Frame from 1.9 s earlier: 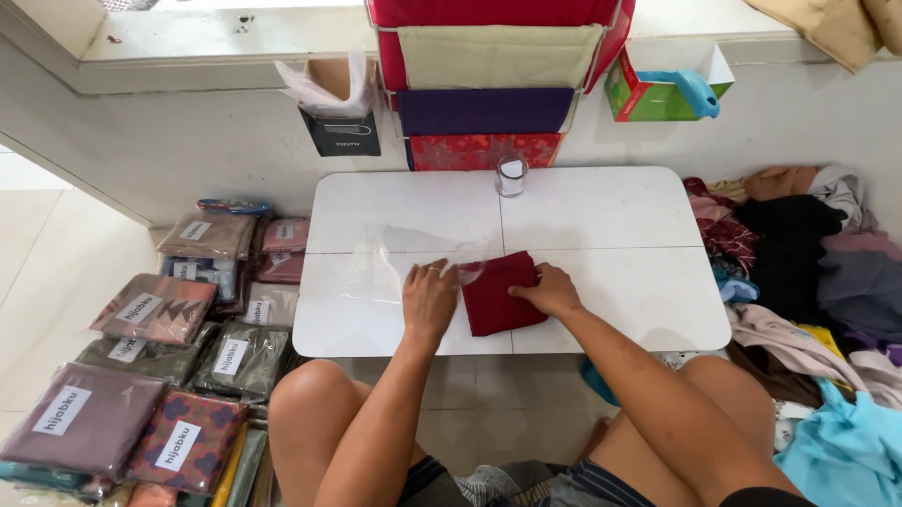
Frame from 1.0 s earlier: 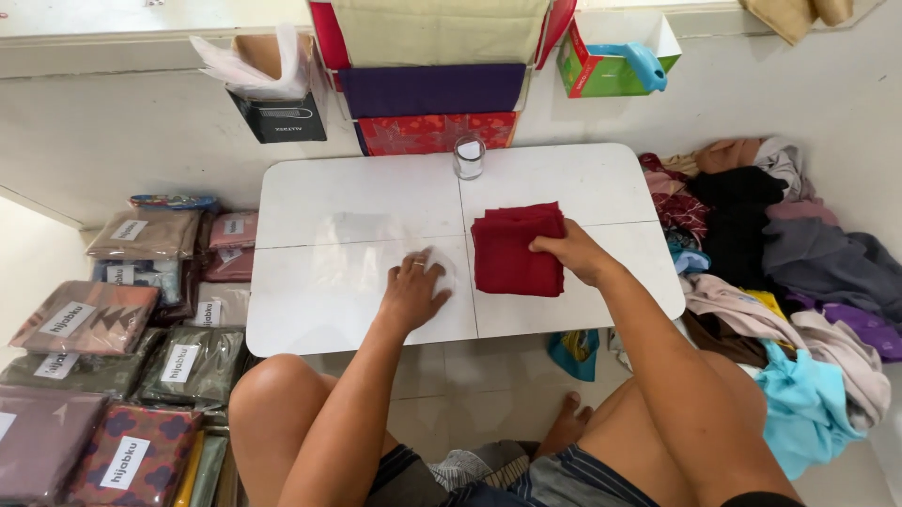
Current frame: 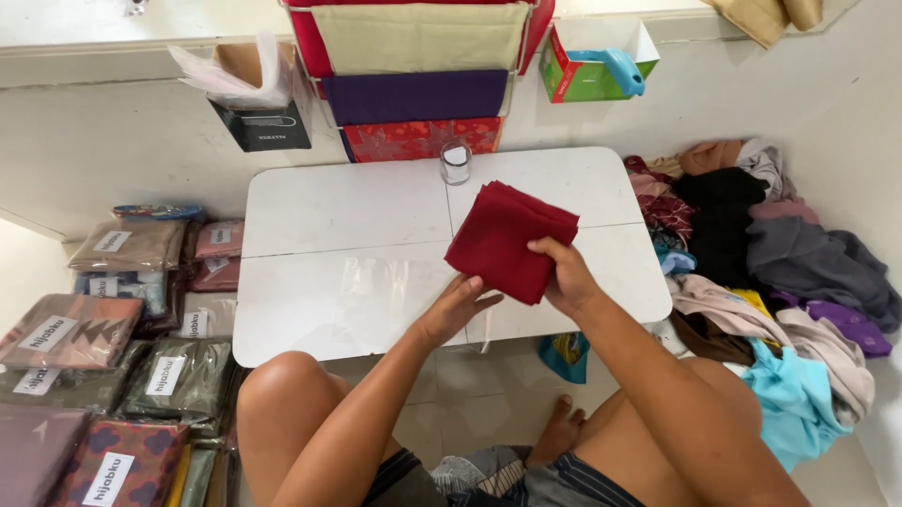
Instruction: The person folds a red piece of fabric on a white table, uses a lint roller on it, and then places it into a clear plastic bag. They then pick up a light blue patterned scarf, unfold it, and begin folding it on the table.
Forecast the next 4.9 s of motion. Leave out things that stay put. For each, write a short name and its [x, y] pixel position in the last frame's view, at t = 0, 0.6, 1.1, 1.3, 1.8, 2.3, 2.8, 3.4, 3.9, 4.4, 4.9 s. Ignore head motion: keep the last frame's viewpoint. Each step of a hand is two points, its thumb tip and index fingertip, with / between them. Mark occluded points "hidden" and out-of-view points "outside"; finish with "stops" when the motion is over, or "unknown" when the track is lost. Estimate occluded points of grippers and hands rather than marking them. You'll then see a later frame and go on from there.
red folded fabric: [510, 242] [466, 265] [485, 283] [485, 282] [477, 287] [463, 246] [466, 265] [470, 265] [461, 285] [487, 260] [501, 303]
clear plastic bag: [411, 293] [411, 293] [411, 293] [411, 293] [411, 293] [411, 293] [411, 293] [411, 293] [411, 293] [411, 293] [393, 290]
left hand: [478, 278]/[494, 256] [449, 275]/[453, 252] [463, 304]/[461, 270] [470, 299]/[461, 269] [466, 272]/[437, 207] [444, 262]/[439, 242] [444, 268]/[439, 245] [439, 269]/[437, 232] [430, 287]/[447, 264] [424, 265]/[427, 250] [442, 299]/[446, 286]
right hand: [530, 246]/[528, 225] [484, 280]/[479, 249] [491, 281]/[484, 276] [490, 288]/[479, 278] [487, 289]/[473, 277] [511, 270]/[483, 231] [478, 264]/[477, 241] [492, 269]/[484, 236] [482, 290]/[472, 274] [498, 273]/[483, 246] [509, 307]/[506, 290]

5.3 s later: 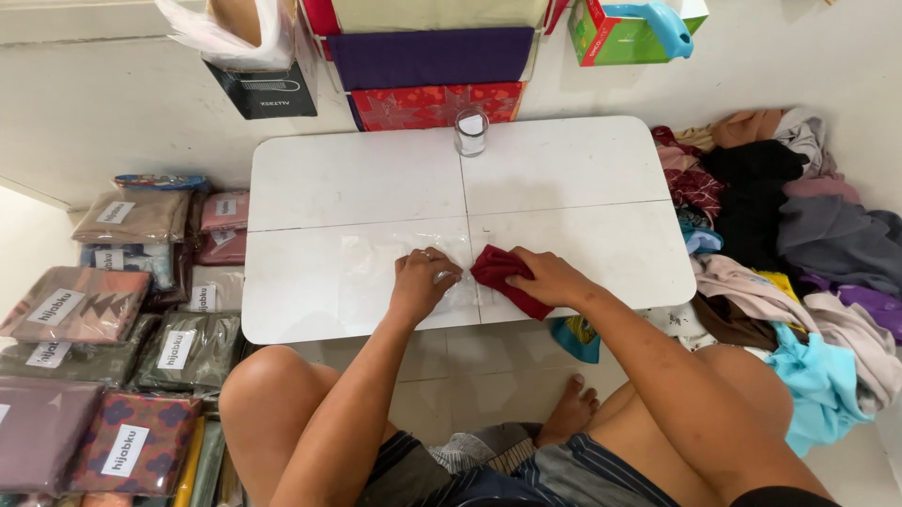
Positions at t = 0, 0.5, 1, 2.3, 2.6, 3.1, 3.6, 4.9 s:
red folded fabric: [507, 277] [491, 276] [481, 252] [475, 245] [458, 231] [460, 236] [465, 232] [456, 266]
clear plastic bag: [409, 273] [430, 289] [442, 281] [307, 272] [313, 269] [263, 297] [210, 324] [274, 339]
left hand: [457, 280]/[458, 277] [459, 270]/[463, 261] [458, 252]/[433, 220] [382, 243]/[440, 224] [388, 225]/[428, 211] [388, 221]/[445, 210] [393, 216]/[449, 206] [407, 236]/[459, 227]
right hand: [510, 279]/[510, 266] [498, 288]/[494, 264] [486, 272]/[480, 237] [498, 225]/[508, 193] [463, 310]/[484, 239] [460, 306]/[465, 241] [457, 303]/[463, 250] [456, 307]/[440, 266]

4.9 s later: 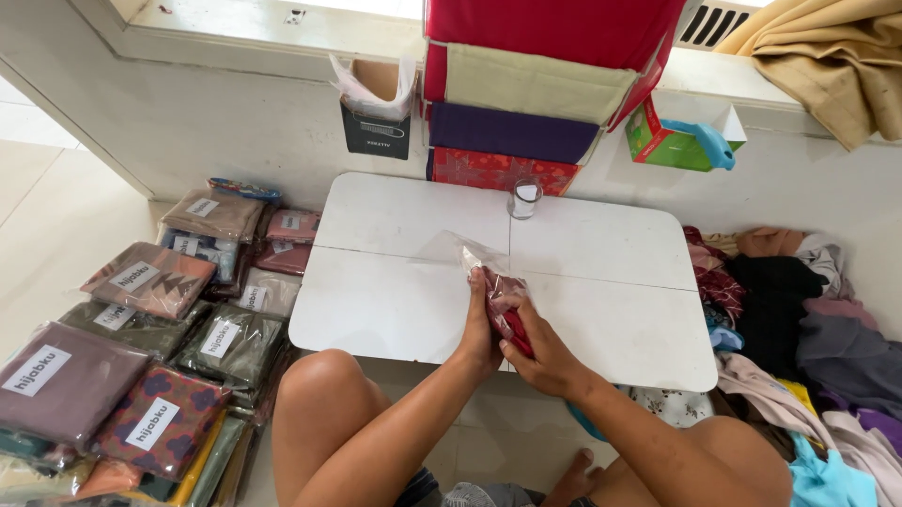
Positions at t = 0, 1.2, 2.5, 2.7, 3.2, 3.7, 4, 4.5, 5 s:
red folded fabric: [506, 307] [489, 283] [539, 298] [532, 295] [529, 309] [506, 301] [507, 289] [484, 298] [480, 304]
clear plastic bag: [489, 286] [481, 277] [544, 299] [537, 296] [537, 303] [541, 261] [526, 253] [511, 288] [515, 282]
left hand: [467, 273]/[510, 275] [433, 266]/[499, 260] [526, 294]/[525, 273] [523, 290]/[523, 274] [533, 283]/[531, 274] [463, 262]/[475, 183] [494, 291]/[494, 271] [464, 260]/[441, 218] [493, 331]/[516, 299]
right hand: [503, 344]/[494, 303] [498, 357]/[495, 302] [581, 303]/[568, 275] [583, 295]/[566, 277] [576, 328]/[565, 273] [519, 311]/[523, 280] [528, 280]/[529, 259] [520, 307]/[553, 324] [558, 250]/[560, 246]

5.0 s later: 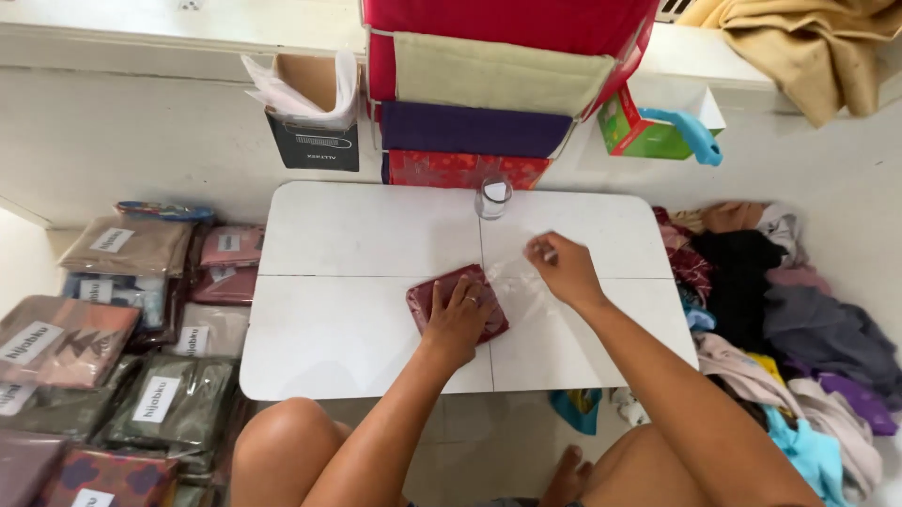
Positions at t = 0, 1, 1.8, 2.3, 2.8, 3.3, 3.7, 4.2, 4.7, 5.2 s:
red folded fabric: [457, 304] [457, 304] [457, 304] [462, 315] [461, 326] [457, 336] [455, 333] [455, 329] stops
clear plastic bag: [485, 290] [445, 306] [487, 305] [486, 302] [472, 315] [470, 326] [466, 323] stops
white hijabku label: hidden hidden hidden [532, 279] [503, 290] [493, 304] [483, 310] [479, 313] [475, 311] [469, 317]
left hand: [465, 341]/[486, 305] [501, 324]/[501, 286] [489, 278]/[474, 255] [453, 291]/[435, 269] [446, 306]/[430, 287] [457, 309]/[435, 300] [455, 303]/[443, 304] [459, 298]/[446, 298] [459, 297]/[446, 293] [457, 320]/[448, 295]
right hand: [527, 254]/[529, 248] [501, 196]/[494, 192] [547, 264]/[545, 254] [556, 250]/[538, 268] [506, 302]/[505, 291] [499, 314]/[499, 303] [492, 321]/[494, 311] [489, 319]/[486, 307] [486, 313]/[485, 303] [483, 321]/[480, 305]

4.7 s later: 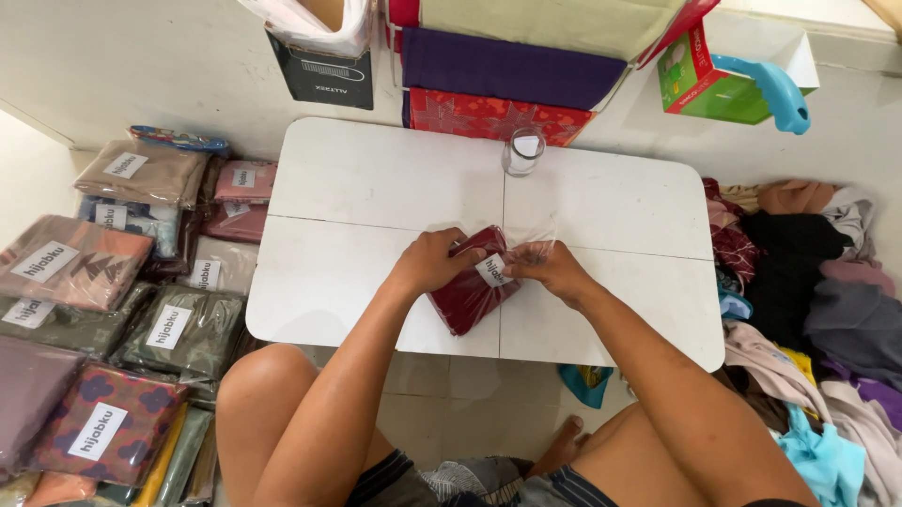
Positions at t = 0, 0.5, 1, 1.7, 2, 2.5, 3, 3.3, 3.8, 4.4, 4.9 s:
red folded fabric: [472, 283] [472, 283] [479, 283] [497, 257] [510, 258] [516, 263] [514, 275] [517, 281] [519, 269] [494, 272] [495, 279]
clear plastic bag: [483, 276] [482, 276] [497, 273] [529, 233] [529, 231] [523, 250] [520, 241] [517, 256] [520, 270] [494, 272] [495, 279]
white hijabku label: [493, 270] [486, 276] [499, 277] [508, 259] [515, 258] [517, 269] [516, 283] [520, 291] [520, 281] [496, 251] [499, 261]
left hand: [478, 254]/[464, 247] [474, 278]/[466, 251] [474, 284]/[474, 252] [486, 268]/[483, 241] [501, 280]/[490, 231] [489, 250]/[490, 239] [477, 237]/[479, 248] [483, 254]/[468, 215] [501, 300]/[492, 240] [475, 248]/[460, 258] [500, 283]/[486, 237]
right hand: [506, 274]/[506, 263] [502, 282]/[500, 264] [560, 215]/[553, 234] [606, 213]/[635, 146] [552, 240]/[553, 210] [559, 248]/[557, 233] [564, 247]/[560, 231] [562, 248]/[558, 238] [549, 285]/[559, 269] [508, 269]/[522, 259] [500, 284]/[513, 243]

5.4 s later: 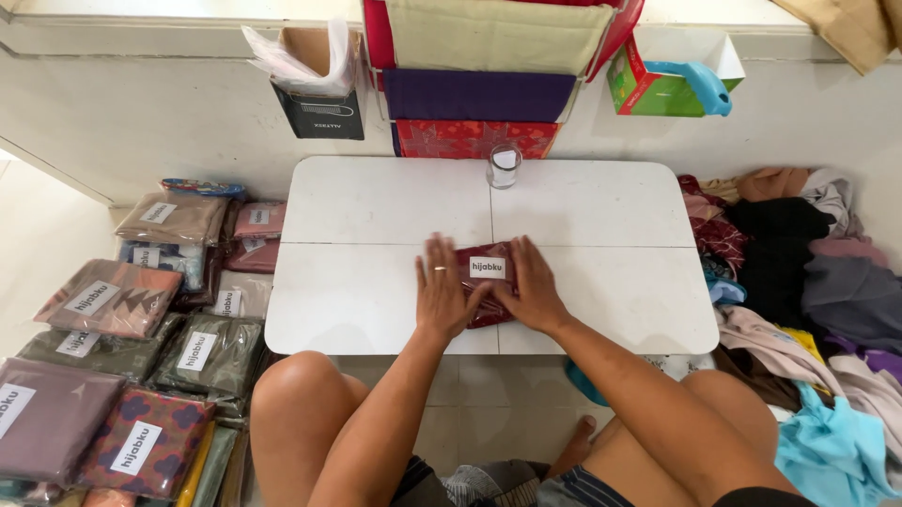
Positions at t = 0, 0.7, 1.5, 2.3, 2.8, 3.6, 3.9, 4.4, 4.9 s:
red folded fabric: [485, 284] [455, 282] outside outside hidden hidden hidden hidden hidden
clear plastic bag: [485, 284] [455, 282] outside outside hidden hidden hidden hidden hidden
white hijabku label: [486, 268] [451, 265] outside outside hidden hidden hidden hidden hidden
light blue patterned scarf: [724, 287] [724, 287] [724, 287] [724, 287] [724, 287] [724, 287] [722, 305] [811, 283] outside
left hand: [490, 282]/[449, 242] [422, 302]/[391, 269] outside outside [221, 300]/[220, 271] [534, 349]/[537, 321] [517, 365]/[512, 341] [500, 344]/[503, 322] [545, 315]/[562, 263]
right hand: [494, 284]/[512, 237] [504, 248]/[522, 214] [475, 290]/[470, 266] [557, 313]/[540, 265] [677, 313]/[673, 307] outside/[893, 273] [724, 318]/[736, 313] [859, 266]/[859, 264] outside

